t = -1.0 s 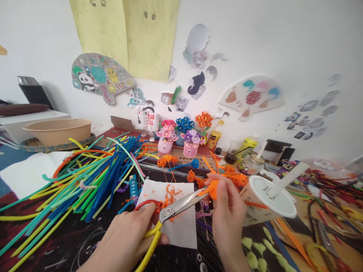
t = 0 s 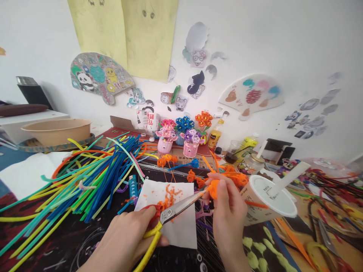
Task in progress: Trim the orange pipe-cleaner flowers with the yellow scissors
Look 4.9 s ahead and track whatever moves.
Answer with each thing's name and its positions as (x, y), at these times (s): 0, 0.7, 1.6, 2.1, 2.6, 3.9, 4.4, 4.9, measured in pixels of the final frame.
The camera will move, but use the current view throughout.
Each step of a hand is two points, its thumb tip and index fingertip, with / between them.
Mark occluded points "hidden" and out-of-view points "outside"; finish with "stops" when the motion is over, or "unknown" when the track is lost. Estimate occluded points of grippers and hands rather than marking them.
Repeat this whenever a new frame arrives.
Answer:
scissors with yellow and red handles: (164, 217) (164, 216) (163, 216) (157, 204) (142, 199) (155, 210) (155, 212) (155, 213)
orange pipe-cleaner flower: (214, 189) (214, 190) (213, 191) (211, 190) (206, 197) (205, 194) stops
left hand: (157, 234)/(150, 233) (160, 233)/(151, 230) (160, 228)/(150, 233) (148, 222)/(145, 210) (128, 207)/(132, 193) (153, 224)/(144, 219) (155, 223)/(144, 227) (155, 223)/(138, 234)
right hand: (221, 181)/(209, 179) (221, 181)/(209, 180) (222, 181)/(209, 181) (216, 178)/(208, 184) (205, 179)/(199, 189) (206, 182)/(194, 177) stops

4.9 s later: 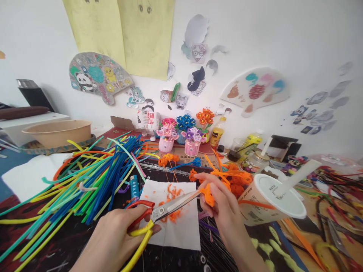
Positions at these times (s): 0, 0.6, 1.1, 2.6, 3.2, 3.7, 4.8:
scissors with yellow and red handles: (157, 214) (155, 208) (156, 209) (150, 207) (148, 205) (149, 205) (155, 212)
orange pipe-cleaner flower: (208, 195) (208, 195) (208, 198) (197, 193) (208, 196) (216, 195) (211, 199)
left hand: (156, 224)/(140, 236) (154, 221)/(144, 209) (139, 215)/(142, 205) (137, 215)/(137, 209) (133, 215)/(136, 211) (133, 216)/(135, 211) (140, 214)/(141, 214)
right hand: (210, 182)/(196, 179) (208, 177)/(196, 181) (205, 180)/(196, 184) (194, 196)/(185, 182) (202, 198)/(193, 188) (214, 179)/(205, 182) (207, 184)/(193, 188)

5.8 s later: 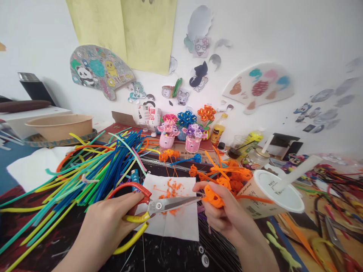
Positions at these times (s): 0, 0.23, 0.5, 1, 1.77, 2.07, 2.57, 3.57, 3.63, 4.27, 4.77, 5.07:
scissors with yellow and red handles: (154, 207) (154, 207) (153, 208) (154, 209) (133, 179) (128, 179) (127, 182) (161, 210) (161, 210) (162, 211) (162, 213) (163, 215)
orange pipe-cleaner flower: (213, 196) (213, 197) (213, 198) (213, 197) (205, 194) (196, 199) (191, 196) (205, 191) stops
left hand: (142, 209)/(136, 216) (142, 211)/(135, 216) (140, 213)/(136, 216) (141, 215)/(141, 215) (148, 182)/(148, 201) (147, 182)/(146, 200) (147, 185)/(148, 201) (159, 224)/(149, 216) (158, 224)/(148, 216) (157, 224)/(148, 220) (145, 235)/(148, 229) (144, 234)/(151, 224)
right hand: (208, 182)/(195, 192) (208, 183)/(196, 193) (208, 183)/(197, 194) (208, 182)/(196, 193) (202, 180)/(192, 191) (193, 183)/(182, 191) (190, 200)/(185, 182) (204, 174)/(201, 198) (204, 174)/(200, 197) (210, 172)/(195, 186) stops

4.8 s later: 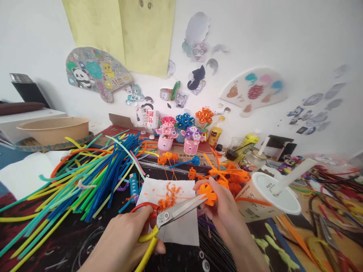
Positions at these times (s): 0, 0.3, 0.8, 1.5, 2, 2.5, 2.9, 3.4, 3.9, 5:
scissors with yellow and red handles: (162, 218) (162, 220) (161, 217) (160, 219) (160, 219) (158, 215) (159, 218) (160, 219) (160, 219) (157, 212)
left hand: (145, 241)/(148, 235) (144, 241)/(151, 230) (151, 233)/(150, 226) (153, 233)/(148, 235) (153, 233)/(145, 238) (147, 230)/(146, 230) (151, 233)/(148, 234) (152, 235)/(148, 238) (151, 237)/(146, 241) (158, 225)/(142, 224)
right hand: (212, 176)/(195, 189) (212, 176)/(195, 189) (212, 175)/(196, 188) (215, 176)/(198, 188) (215, 176)/(202, 187) (213, 176)/(200, 187) (215, 177)/(201, 186) (216, 178)/(201, 184) (218, 177)/(203, 181) (220, 180)/(203, 182)

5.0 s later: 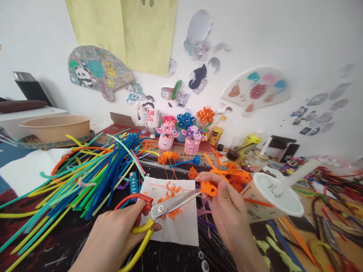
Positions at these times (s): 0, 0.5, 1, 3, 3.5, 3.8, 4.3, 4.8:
scissors with yellow and red handles: (157, 212) (156, 213) (156, 213) hidden (153, 220) (153, 214) (153, 207) (154, 209)
orange pipe-cleaner flower: (209, 189) (209, 190) (209, 182) (199, 186) (201, 178) (201, 179) (200, 186) (198, 186)
left hand: (157, 224)/(141, 223) (156, 221)/(142, 224) (145, 228)/(146, 217) unknown
right hand: (220, 180)/(203, 181) (222, 181)/(204, 182) (215, 183)/(207, 173) (196, 189)/(196, 181) (198, 185)/(201, 171) (199, 187)/(205, 175) (201, 192)/(203, 181) (198, 193)/(201, 181)

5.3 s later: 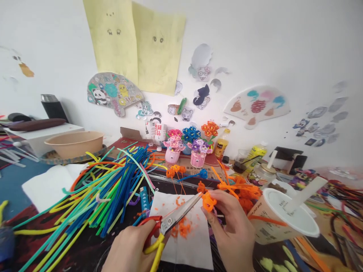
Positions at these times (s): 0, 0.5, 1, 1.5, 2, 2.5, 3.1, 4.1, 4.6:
scissors with yellow and red handles: (166, 224) (165, 223) (165, 219) (128, 246) (124, 232) (128, 224) (103, 222) (97, 183) (76, 176)
orange pipe-cleaner flower: (208, 201) (207, 201) (208, 197) (211, 194) (204, 195) (204, 193) (204, 197) (202, 198) (202, 200)
left hand: (160, 234)/(154, 249) (166, 235)/(152, 250) (161, 234)/(155, 234) (118, 265)/(115, 248) (115, 255)/(113, 235) (116, 245)/(117, 226) (92, 258)/(82, 227) (83, 209)/(64, 181) (67, 193)/(40, 181)
right hand: (207, 209)/(211, 197) (208, 208)/(211, 196) (208, 205)/(212, 194) (210, 198)/(212, 189) (204, 201)/(205, 191) (204, 200)/(205, 189) (201, 203)/(202, 191) (199, 205)/(200, 193) (200, 205)/(199, 195)

